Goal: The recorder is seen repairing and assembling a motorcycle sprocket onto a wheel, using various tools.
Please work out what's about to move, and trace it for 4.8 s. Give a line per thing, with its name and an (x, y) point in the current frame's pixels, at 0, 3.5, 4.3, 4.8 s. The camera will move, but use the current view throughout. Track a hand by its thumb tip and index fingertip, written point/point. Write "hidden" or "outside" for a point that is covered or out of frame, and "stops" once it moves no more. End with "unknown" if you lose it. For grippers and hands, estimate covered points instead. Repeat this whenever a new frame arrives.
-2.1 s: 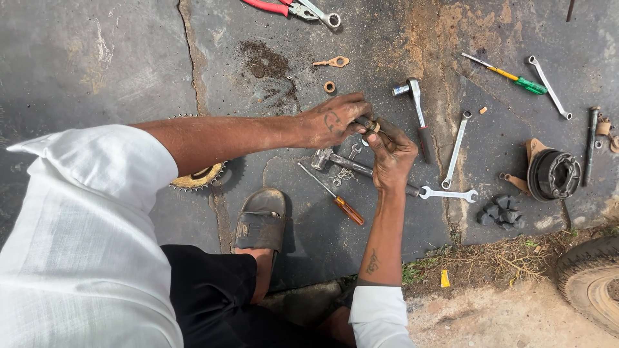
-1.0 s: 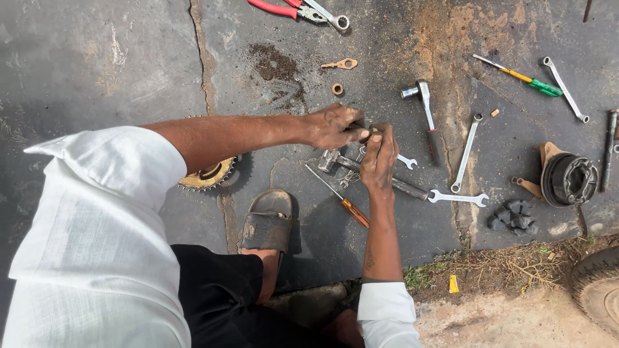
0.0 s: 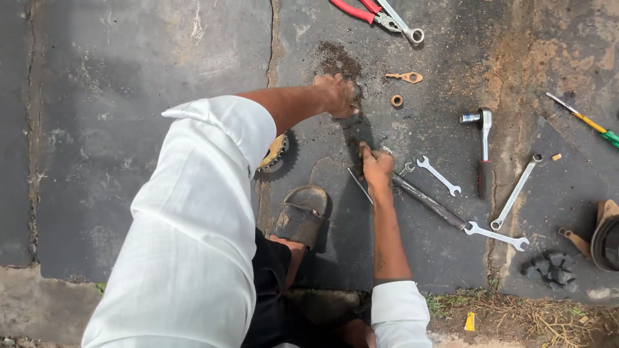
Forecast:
dusty motorcycle wheel with tyre: hidden outside (170, 284) (88, 209)
left hand: (358, 111)/(351, 87) outside (109, 336)/outside (106, 291)/(67, 312)
right hand: (365, 140)/(360, 153) outside (227, 188)/(170, 185) (111, 301)/(103, 272)

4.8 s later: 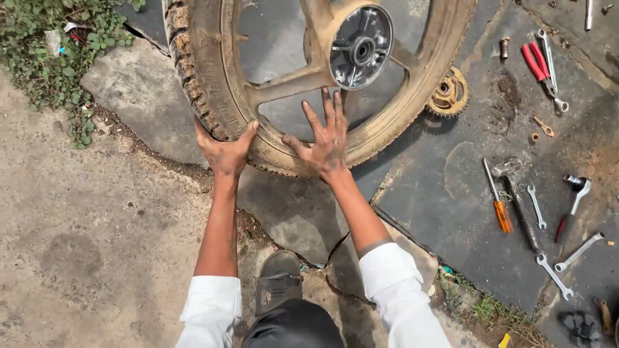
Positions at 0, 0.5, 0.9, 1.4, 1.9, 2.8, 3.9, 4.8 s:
dusty motorcycle wheel with tyre: (343, 46) (266, 44) (267, 58) (227, 83) (271, 82) (317, 59) (351, 78) (354, 94)
gold sprocket with hub: (446, 92) (446, 92) (446, 92) (446, 92) (446, 92) (469, 90) (357, 66) (356, 76)
left hand: (257, 123)/(192, 115) (314, 135)/(297, 101) (307, 179)/(283, 137) (231, 197)/(241, 159) (278, 208)/(283, 161) (360, 127)/(336, 135) (402, 151)/(386, 144) (355, 91)/(358, 60)
right hand: (290, 131)/(307, 102) (315, 132)/(318, 102) (326, 131)/(332, 109) (414, 148)/(402, 129) (382, 140)/(348, 115) (460, 101)/(488, 74) (351, 76)/(373, 53) (444, 153)/(455, 144)

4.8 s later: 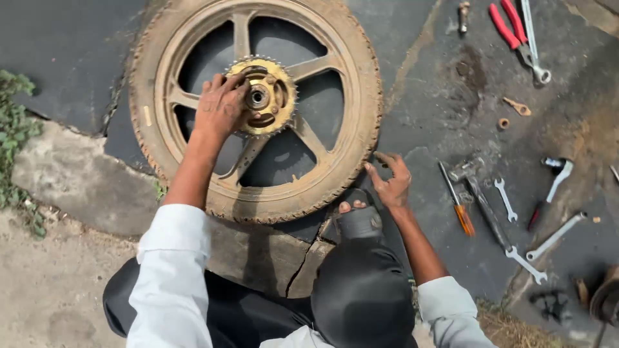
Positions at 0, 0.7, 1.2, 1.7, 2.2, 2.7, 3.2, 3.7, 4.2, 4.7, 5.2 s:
gold sprocket with hub: (258, 97) (269, 122) (298, 124) (287, 110) (235, 112) (213, 124) (241, 131) (230, 140) (230, 136) (266, 108) (280, 118)
long silver ring spanner: (556, 237) (559, 234) (558, 242) (400, 104) (283, 113) (289, 129) (328, 131) (322, 136) (322, 136) (322, 136) (333, 131)
left hand: (257, 120)/(249, 85) (233, 130)/(218, 109) (251, 139)/(236, 112) (273, 128)/(256, 88) (267, 90)/(234, 82) (271, 112)/(221, 74) (294, 109)/(256, 84) (288, 114)/(253, 90) (280, 117)/(243, 96) (284, 118)/(248, 93) (299, 125)/(254, 88)
right hand: (369, 166)/(379, 153) (510, 253)/(518, 253) (533, 250)/(529, 251) (397, 128)/(398, 112) (306, 127)/(298, 105) (313, 148)/(305, 122) (364, 158)/(368, 134) (407, 208)/(423, 196) (368, 166)/(378, 159) (348, 224)/(365, 205) unknown

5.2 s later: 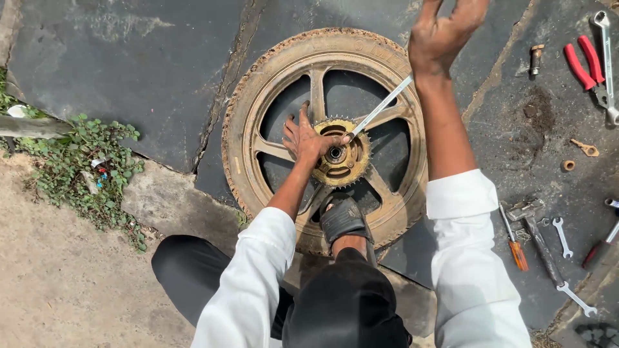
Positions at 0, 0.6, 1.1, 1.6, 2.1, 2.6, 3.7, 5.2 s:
gold sprocket with hub: (338, 153) (343, 143) (340, 143) (340, 143) (338, 142) (340, 144) (347, 146) (346, 139)
long silver ring spanner: (386, 149) (400, 142) (391, 94) (390, 154) (396, 93) (397, 178) (408, 142) (380, 101)
left hand: (349, 141)/(307, 101) (354, 126)/(308, 92) (352, 134)/(312, 93) (353, 128)/(312, 90) (351, 131)/(311, 95) (350, 159)/(321, 100) (362, 160)/(321, 109) (361, 159)/(307, 109)

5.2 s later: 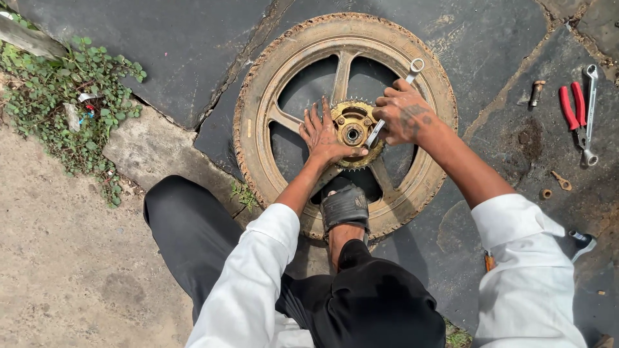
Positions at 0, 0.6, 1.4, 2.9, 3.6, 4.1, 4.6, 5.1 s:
long silver ring spanner: (393, 104) (407, 156) (389, 173) (317, 103) (397, 107) (387, 143) (387, 148) (393, 92)
left hand: (365, 156)/(323, 98) (360, 158)/(330, 104) (350, 157)/(324, 133) (345, 152)/(323, 134) (345, 115)/(323, 95) (347, 118)/(329, 104) (346, 123)/(327, 111) (344, 123)/(324, 111)
right hand: (383, 136)/(383, 123) (382, 161)/(382, 154) (372, 164)/(379, 158) (323, 128)/(312, 128) (374, 117)/(371, 105) (370, 138)/(371, 125) (380, 160)/(385, 145) (453, 23)/(460, 11)

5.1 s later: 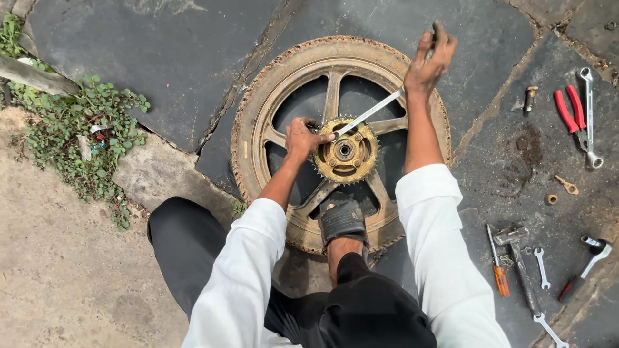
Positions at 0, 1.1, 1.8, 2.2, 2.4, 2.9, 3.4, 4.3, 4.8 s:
gold sprocket with hub: (345, 150) (332, 148) (341, 151) (346, 151) (348, 145) (348, 145) (352, 146) (346, 153) (349, 147)
long silver ring spanner: (375, 109) (278, 108) (359, 103) (355, 85) (473, 142) (453, 185) (453, 185) (453, 185) (457, 202)
left hand: (331, 141)/(313, 130) (322, 137)/(309, 127) (332, 138)/(317, 121) (332, 145)/(324, 123) (320, 135)/(338, 127) (327, 135)/(335, 130) (338, 136)/(336, 129) (335, 141)/(328, 139) (341, 136)/(332, 134)
right hand: (427, 42)/(434, 30) (281, 111)/(287, 108) (364, 98)/(360, 98) (359, 108)/(358, 101) (457, 154)/(456, 151) (398, 161)/(402, 154) (362, 162)/(366, 162) (453, 205)/(448, 188) (442, 214)/(439, 204)

